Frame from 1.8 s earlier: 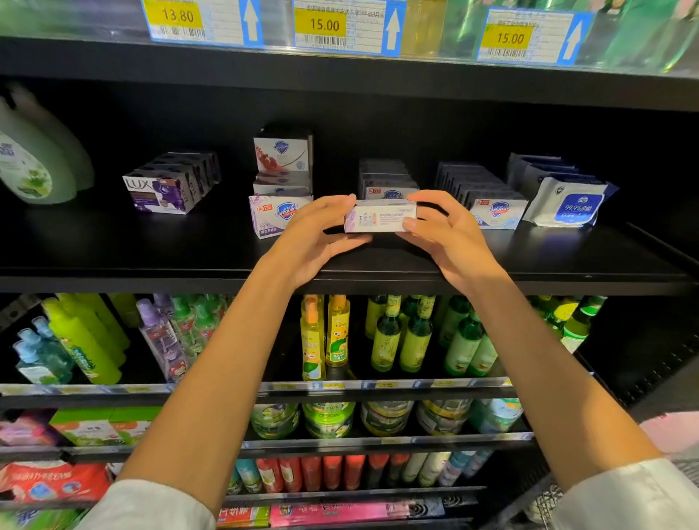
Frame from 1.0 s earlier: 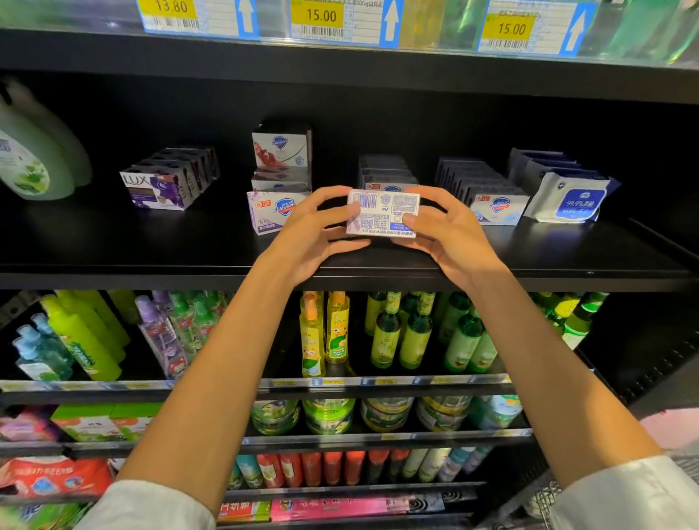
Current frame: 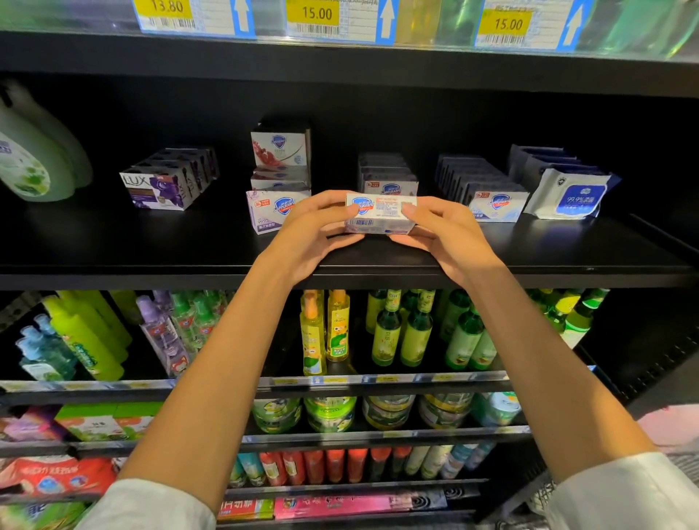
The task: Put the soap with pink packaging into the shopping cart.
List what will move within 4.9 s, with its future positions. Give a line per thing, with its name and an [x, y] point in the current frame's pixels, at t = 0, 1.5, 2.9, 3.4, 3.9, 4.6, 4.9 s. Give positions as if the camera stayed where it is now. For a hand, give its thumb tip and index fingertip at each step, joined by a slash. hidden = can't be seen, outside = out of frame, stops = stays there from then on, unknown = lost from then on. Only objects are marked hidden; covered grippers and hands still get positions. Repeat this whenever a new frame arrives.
white and lilac Safeguard soap box: [381, 213] [373, 214] [280, 214] stops
white and lilac Safeguard soap box: [390, 189] [390, 189] [390, 189] [390, 189] [379, 197] [391, 210] [392, 212]
left hand: [356, 212]/[359, 203] [358, 222]/[352, 196] [265, 225]/[243, 189] [343, 280]/[342, 242] [343, 278]/[341, 243] [350, 221]/[342, 198] [365, 195]/[371, 197]
right hand: [403, 212]/[395, 209] [399, 220]/[405, 194] [368, 247]/[368, 237] [407, 193]/[419, 192] [389, 205]/[411, 201] [409, 207]/[407, 201] [411, 208]/[411, 199]

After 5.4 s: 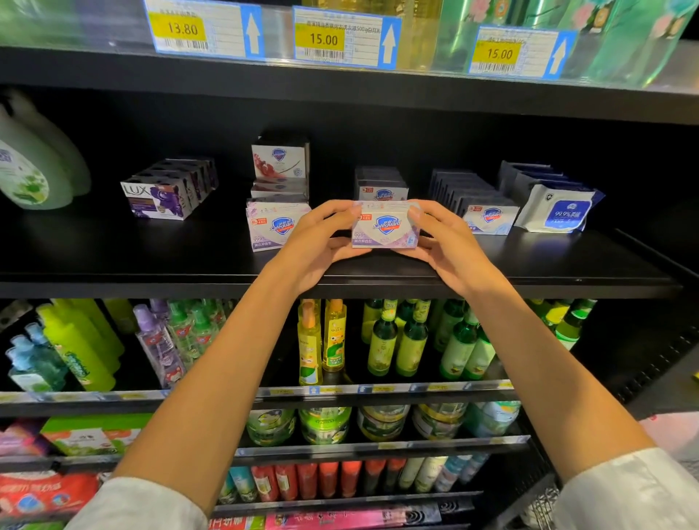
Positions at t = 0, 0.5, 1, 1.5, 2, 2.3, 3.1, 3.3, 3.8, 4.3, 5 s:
left hand: [359, 214]/[362, 211] [356, 214]/[358, 209] [354, 225]/[353, 213] [356, 219]/[353, 204] [358, 228]/[359, 214] [360, 236]/[359, 209] [359, 229]/[357, 207] [359, 233]/[358, 206] [361, 220]/[361, 214] [360, 232]/[362, 216] [356, 229]/[354, 211]
right hand: [410, 215]/[401, 207] [411, 218]/[403, 209] [409, 218]/[403, 211] [410, 227]/[404, 213] [408, 226]/[406, 204] [405, 232]/[403, 210] [424, 202]/[404, 207] [420, 203]/[400, 209] [410, 222]/[404, 214] [412, 215]/[399, 214] [405, 233]/[403, 210]

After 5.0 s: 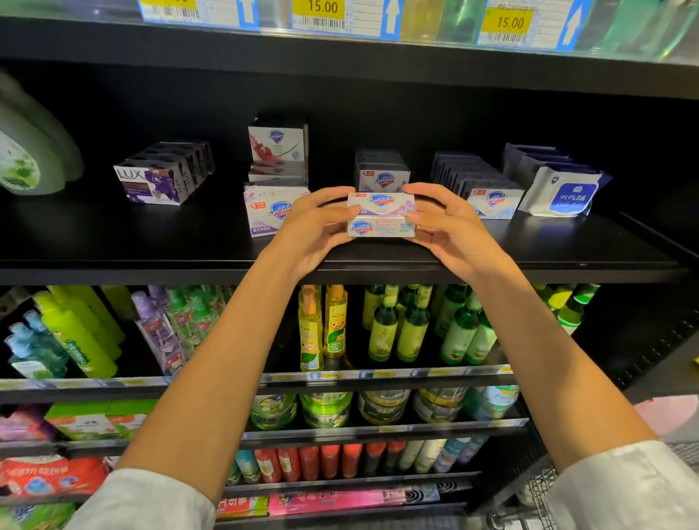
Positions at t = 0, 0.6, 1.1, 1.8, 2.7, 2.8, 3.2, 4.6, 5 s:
white and lilac Safeguard soap box: [381, 214] [380, 214] [358, 219] [286, 222] stops
white and lilac Safeguard soap box: [384, 181] [384, 181] [384, 181] [384, 181] [384, 181] [384, 181] [376, 185] [402, 206] [401, 204]
left hand: [357, 213]/[355, 195] [365, 222]/[358, 194] [346, 222]/[336, 193] [272, 233]/[254, 198] [365, 269]/[360, 245] [366, 268]/[360, 245] [367, 265]/[362, 242] [386, 211]/[381, 192] [374, 195]/[381, 198]
right hand: [407, 217]/[405, 194] [404, 222]/[406, 197] [382, 257]/[393, 232] [379, 268]/[391, 233] [386, 202]/[404, 172] [384, 200]/[404, 168] [385, 191]/[403, 174] [415, 204]/[413, 195] [413, 207]/[412, 190]

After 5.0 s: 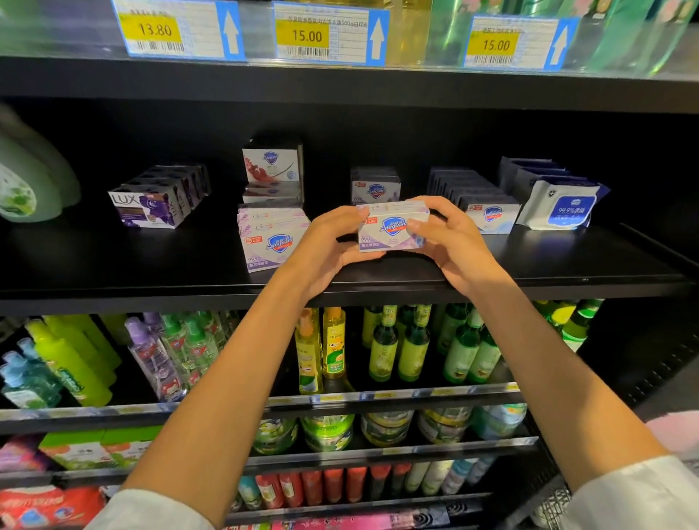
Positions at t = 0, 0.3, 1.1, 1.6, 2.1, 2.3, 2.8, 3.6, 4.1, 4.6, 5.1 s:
white and lilac Safeguard soap box: [393, 226] [391, 227] [391, 230] [395, 221] [387, 227] [388, 229] [391, 223] [389, 226] [388, 225] [381, 222] [346, 187]
left hand: [368, 215]/[375, 217] [370, 221]/[376, 217] [373, 236]/[369, 215] [376, 231]/[368, 210] [372, 241]/[370, 213] [371, 243]/[371, 214] [370, 219]/[372, 218] [365, 217]/[362, 205] [372, 234]/[364, 207] [367, 228]/[358, 204] [332, 193]/[319, 163]
right hand: [408, 226]/[407, 208] [414, 209]/[403, 211] [416, 209]/[406, 202] [417, 228]/[413, 201] [420, 203]/[402, 208] [415, 207]/[401, 213] [415, 217]/[407, 210] [415, 218]/[408, 206] [412, 225]/[411, 200] [411, 233]/[420, 205] [389, 278]/[388, 252]

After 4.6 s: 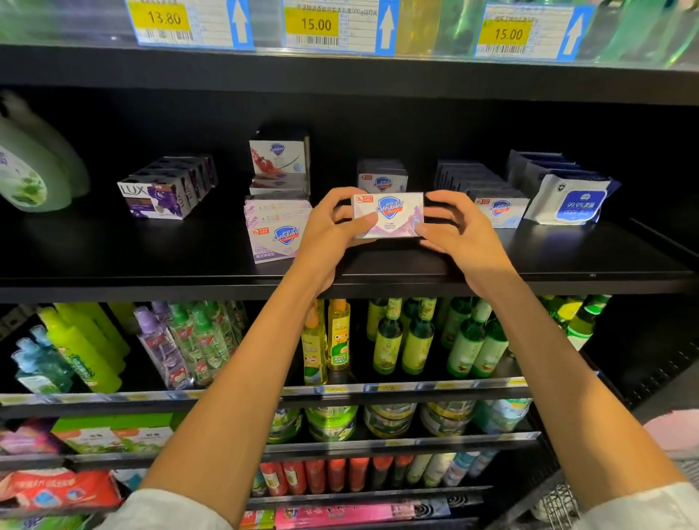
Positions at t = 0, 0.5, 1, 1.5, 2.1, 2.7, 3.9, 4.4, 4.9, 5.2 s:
white and lilac Safeguard soap box: [388, 215] [353, 180] [278, 177] stops
white and lilac Safeguard soap box: [382, 184] [382, 184] [382, 184] [382, 184] [382, 184] [367, 191] [402, 213] [397, 217] stops
left hand: [373, 221]/[364, 197] [339, 185]/[327, 155] [267, 184]/[255, 154] [249, 178]/[234, 155] [367, 286]/[363, 256] [368, 282]/[363, 252] [386, 216]/[383, 208] [374, 205]/[376, 207] [371, 207]/[373, 203] [372, 213]/[378, 209]
right hand: [418, 227]/[427, 199] [395, 271]/[394, 245] [391, 277]/[391, 251] [392, 272]/[392, 251] [383, 202]/[400, 179] [379, 192]/[396, 185] [428, 203]/[422, 199] [424, 203]/[416, 195] [420, 214]/[419, 201] [417, 218]/[415, 202]

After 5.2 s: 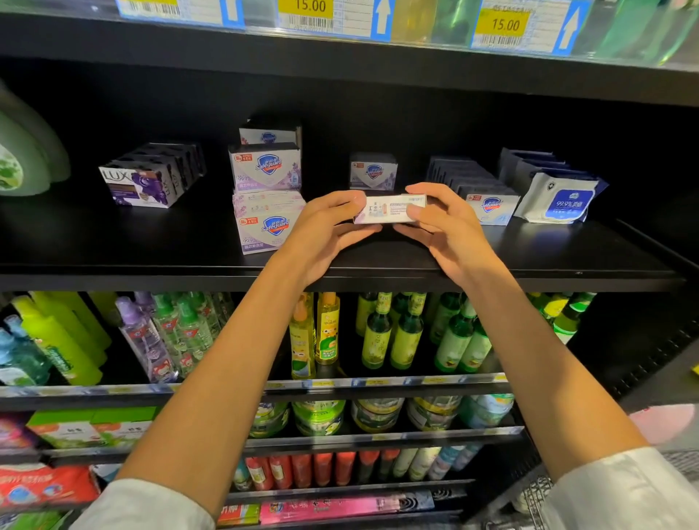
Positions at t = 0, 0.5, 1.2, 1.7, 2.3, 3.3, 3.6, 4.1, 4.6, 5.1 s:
left hand: [364, 206]/[370, 202] [364, 211]/[361, 192] [365, 218]/[360, 193] [359, 198]/[359, 191] [362, 210]/[359, 193] [367, 212]/[367, 196] [366, 204]/[367, 197] [368, 215]/[363, 196] [372, 217]/[363, 195] [370, 226]/[363, 194]
right hand: [409, 212]/[408, 196] [411, 205]/[411, 191] [408, 207]/[408, 193] [405, 215]/[409, 193] [415, 195]/[402, 201] [415, 202]/[405, 201] [413, 204]/[407, 198] [413, 205]/[410, 191] [406, 217]/[413, 184] [408, 212]/[411, 190]

